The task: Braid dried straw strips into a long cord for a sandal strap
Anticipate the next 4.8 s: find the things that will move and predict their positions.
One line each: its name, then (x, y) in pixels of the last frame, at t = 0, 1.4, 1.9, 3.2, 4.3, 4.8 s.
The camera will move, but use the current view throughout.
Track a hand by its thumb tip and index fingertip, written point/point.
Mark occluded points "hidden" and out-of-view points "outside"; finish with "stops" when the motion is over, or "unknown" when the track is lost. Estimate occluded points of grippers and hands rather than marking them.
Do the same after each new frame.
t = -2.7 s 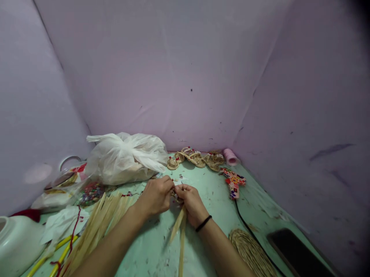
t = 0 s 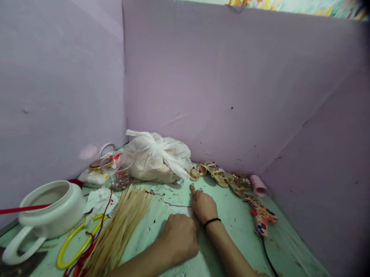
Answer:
braided straw cord: (193, 192) hidden (188, 202) (188, 208) (189, 210) (191, 204)
left hand: (194, 232)/(191, 234) (186, 194)/(185, 202) (189, 198)/(187, 203) (185, 215)/(187, 219) (189, 217)/(183, 220) (190, 217)/(189, 222)

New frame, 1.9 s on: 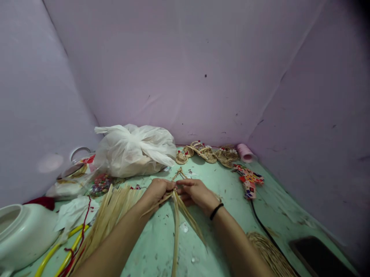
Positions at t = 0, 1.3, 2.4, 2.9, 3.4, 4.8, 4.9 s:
braided straw cord: (176, 188) (175, 194) (176, 195) (178, 189) (178, 193) (179, 195) (179, 195)
left hand: (176, 183)/(174, 189) (174, 202)/(176, 205) (177, 203)/(172, 207) (178, 202)/(177, 208) (176, 195)/(177, 193) (181, 204)/(174, 204) (180, 204)/(175, 204)
right hand: (184, 189)/(177, 182) (177, 200)/(178, 201) (180, 199)/(181, 199) (182, 201)/(180, 200) (179, 199)/(181, 202) (182, 197)/(184, 204) (184, 194)/(185, 200)

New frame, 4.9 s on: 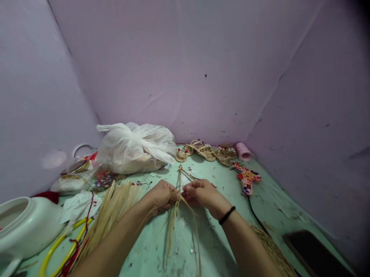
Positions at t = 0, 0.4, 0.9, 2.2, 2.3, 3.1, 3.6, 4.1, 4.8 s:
dried straw strip: hidden hidden (121, 215) (149, 225) (149, 226) (145, 238) stops
dried straw strip: hidden hidden hidden hidden hidden (115, 233) (156, 217) (155, 221) (172, 228)
left hand: (180, 198)/(175, 199) (175, 202)/(175, 206) (156, 191)/(157, 194) (171, 200)/(171, 204) (171, 200)/(170, 206) (143, 181)/(143, 181) (167, 199)/(168, 204) (173, 201)/(172, 206) (183, 200)/(175, 198)
right hand: (184, 190)/(184, 195) (181, 198)/(183, 202) stops

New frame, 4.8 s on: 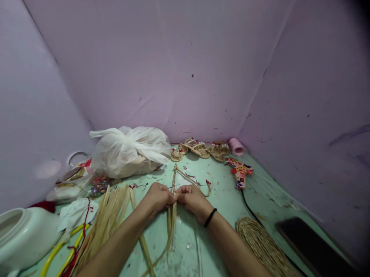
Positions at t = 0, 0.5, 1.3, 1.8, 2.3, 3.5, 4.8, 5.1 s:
dried straw strip: (169, 227) (178, 232) hidden hidden hidden hidden hidden hidden
left hand: (178, 198)/(170, 198) (179, 198)/(172, 200) (176, 197)/(174, 201) (175, 199)/(173, 203) (172, 200)/(170, 201) (173, 200)/(171, 202) (170, 201)/(170, 205) (171, 198)/(171, 202)
right hand: (174, 198)/(178, 200) (176, 196)/(182, 200) (177, 199)/(178, 205) (181, 197)/(183, 202) (170, 208)/(171, 215) (194, 237)/(193, 240) (172, 191)/(171, 201) (173, 196)/(174, 200)

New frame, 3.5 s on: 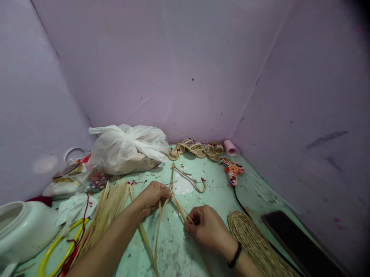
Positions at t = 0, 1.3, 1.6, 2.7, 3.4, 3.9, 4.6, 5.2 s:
left hand: (172, 195)/(170, 197) (169, 195)/(168, 199) (170, 193)/(170, 197) (177, 204)/(178, 208) (169, 198)/(168, 200) (169, 197)/(167, 197) (169, 200)/(165, 201) (167, 200)/(165, 205)
right hand: (191, 229)/(189, 232) (171, 187)/(170, 196) (172, 192)/(172, 196) (170, 195)/(172, 196) (178, 196)/(175, 200) (172, 201)/(173, 209) (177, 202)/(174, 207) (171, 195)/(170, 201)

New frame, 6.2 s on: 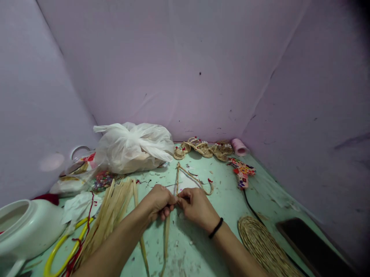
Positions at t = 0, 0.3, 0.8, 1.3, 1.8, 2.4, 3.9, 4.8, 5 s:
braided straw cord: (176, 190) (178, 190) (177, 190) (178, 191) (177, 188) (178, 191) (175, 198) stops
dried straw strip: (141, 239) (141, 239) (141, 239) (141, 239) (141, 239) (141, 239) (141, 239) (104, 269) (130, 261)
left hand: (178, 200)/(174, 204) (178, 202)/(175, 206) (175, 202)/(175, 204) (178, 202)/(176, 205) (180, 218)/(180, 216) (180, 205)/(182, 209) (172, 212)/(174, 213) (138, 197)/(141, 196) (151, 209)/(156, 209)
right hand: (180, 199)/(179, 208) (183, 202)/(183, 211) (176, 211)/(178, 217) (176, 200)/(180, 204) (180, 205)/(180, 204) (179, 205)/(181, 205) (175, 207)/(182, 212) (173, 206)/(176, 214) (173, 205)/(176, 210)

